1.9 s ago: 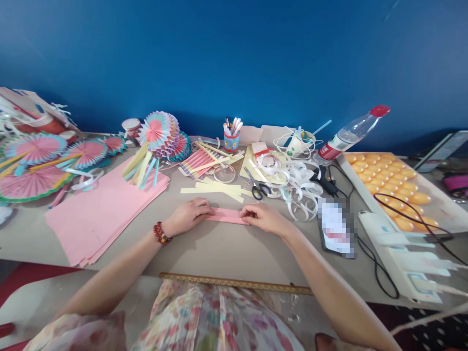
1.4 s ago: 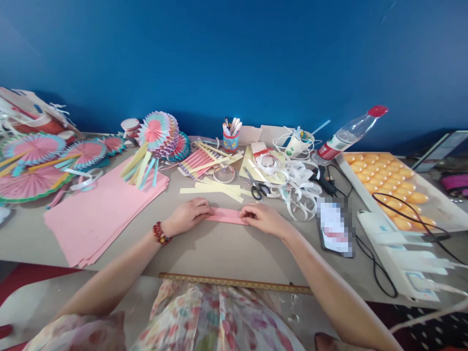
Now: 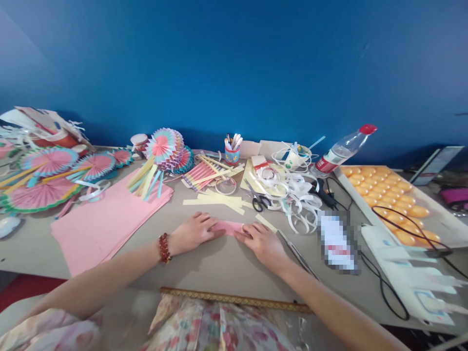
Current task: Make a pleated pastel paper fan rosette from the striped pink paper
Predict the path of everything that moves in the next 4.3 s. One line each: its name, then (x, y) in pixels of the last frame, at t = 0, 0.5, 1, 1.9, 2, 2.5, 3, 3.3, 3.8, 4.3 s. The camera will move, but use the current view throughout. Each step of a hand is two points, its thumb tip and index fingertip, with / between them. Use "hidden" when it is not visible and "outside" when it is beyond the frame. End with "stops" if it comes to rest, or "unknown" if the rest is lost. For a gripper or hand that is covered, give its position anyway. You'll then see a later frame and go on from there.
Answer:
pleated pink paper strip: (230, 228) (227, 228) (225, 226) (235, 226) (234, 226) (233, 240) (230, 240) (230, 235) stops
left hand: (212, 234)/(225, 231) (198, 240)/(212, 229) (199, 236)/(208, 223) (223, 240)/(227, 242) (221, 240)/(225, 240) (222, 239)/(222, 237) (218, 237)/(223, 239) (214, 233)/(217, 231) (210, 238)/(211, 237) (209, 235)/(211, 235)
right hand: (245, 239)/(234, 234) (260, 246)/(244, 237) (242, 234)/(239, 235) (241, 247)/(240, 239) (246, 244)/(243, 231) (246, 240)/(245, 244) (246, 241)/(246, 246) (249, 241)/(243, 238) (249, 245)/(242, 243) (250, 244)/(243, 244)

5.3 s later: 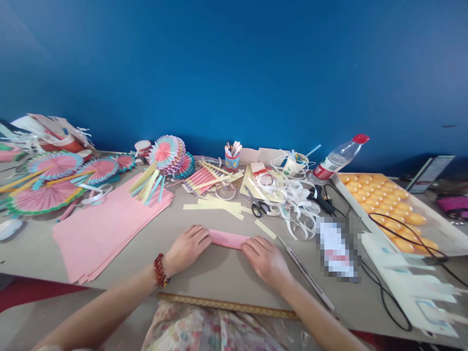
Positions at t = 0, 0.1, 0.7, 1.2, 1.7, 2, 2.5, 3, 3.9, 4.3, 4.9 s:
left hand: (208, 243)/(211, 242) (209, 242)/(212, 241) (211, 229)/(212, 232) (212, 227)/(211, 229) (211, 226)/(211, 228) (211, 227)/(210, 228) (212, 227)/(210, 230) (212, 227)/(210, 231) (212, 227)/(210, 230) (211, 227)/(210, 230) (210, 227)/(216, 227)
right hand: (247, 250)/(243, 251) (248, 249)/(243, 250) (243, 236)/(244, 239) (243, 235)/(244, 237) (244, 234)/(244, 237) (243, 235)/(244, 237) (243, 235)/(244, 237) (244, 235)/(244, 238) (246, 235)/(248, 240) (245, 236)/(247, 240) (246, 237)/(242, 237)

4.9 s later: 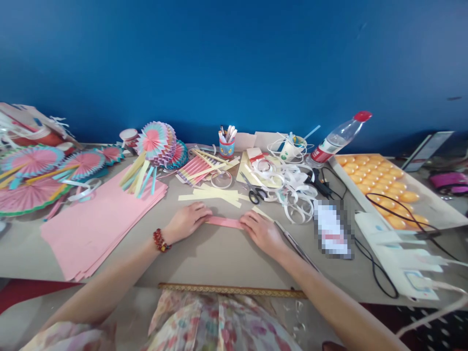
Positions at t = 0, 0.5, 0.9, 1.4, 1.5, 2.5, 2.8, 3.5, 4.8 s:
pleated pink paper strip: (224, 222) (225, 222) (228, 223) (225, 222) (225, 222) (228, 229) (229, 236) (228, 243) (228, 241)
left hand: (207, 217)/(213, 217) (211, 224)/(224, 223) (211, 241)/(220, 223) (209, 223)/(212, 224) (209, 221)/(210, 223) (212, 224)/(215, 227) (211, 235)/(212, 237) (206, 241)/(210, 242) (206, 235)/(206, 239)
right hand: (244, 224)/(239, 225) (241, 230)/(229, 225) (252, 237)/(237, 229) (244, 226)/(240, 228) (244, 225)/(241, 227) (243, 228)/(241, 226) (247, 240)/(245, 244) (249, 248)/(245, 252) (251, 242)/(252, 248)

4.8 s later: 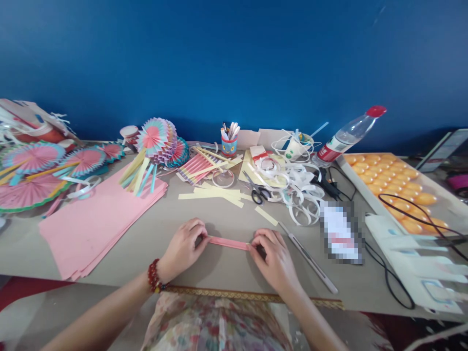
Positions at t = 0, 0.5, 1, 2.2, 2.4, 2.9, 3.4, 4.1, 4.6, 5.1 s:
left hand: (207, 236)/(206, 239) (205, 235)/(206, 238) (204, 237)/(206, 239) (204, 235)/(204, 238) (204, 235)/(204, 238) (204, 235)/(203, 236) (203, 235)/(205, 229) (204, 235)/(209, 232) (208, 239)/(218, 229) (224, 289)/(233, 241)
right hand: (254, 244)/(255, 250) (254, 244)/(255, 250) (253, 244)/(255, 250) (254, 244)/(256, 249) (253, 244)/(255, 249) (253, 243)/(254, 247) (253, 244)/(252, 242) (260, 251)/(235, 243) (255, 253)/(235, 243) (252, 253)/(234, 242)

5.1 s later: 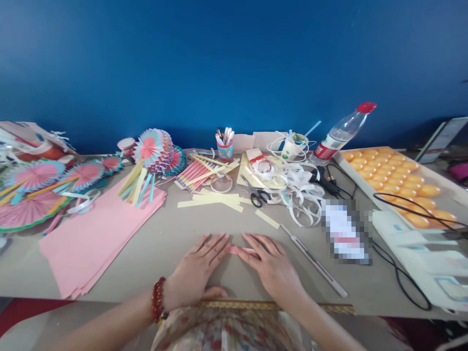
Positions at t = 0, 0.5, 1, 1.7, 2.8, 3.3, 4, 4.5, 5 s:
pleated pink paper strip: (232, 250) (234, 252) (233, 249) (232, 248) (225, 226) (220, 210) (218, 213) stops
left hand: (228, 299)/(234, 248) (229, 303)/(236, 250) (218, 289)/(225, 247) (210, 282)/(215, 244) (195, 217)/(206, 213) (196, 207)/(205, 199) (205, 207)/(205, 206) (193, 198)/(193, 202) (193, 199)/(196, 203)
right hand: (256, 259)/(236, 249) (253, 265)/(241, 250) (257, 269)/(244, 251) (262, 268)/(250, 246) (238, 234)/(231, 221) (241, 225)/(231, 206) (236, 224)/(228, 211) (233, 222)/(237, 230) (235, 225)/(238, 233)

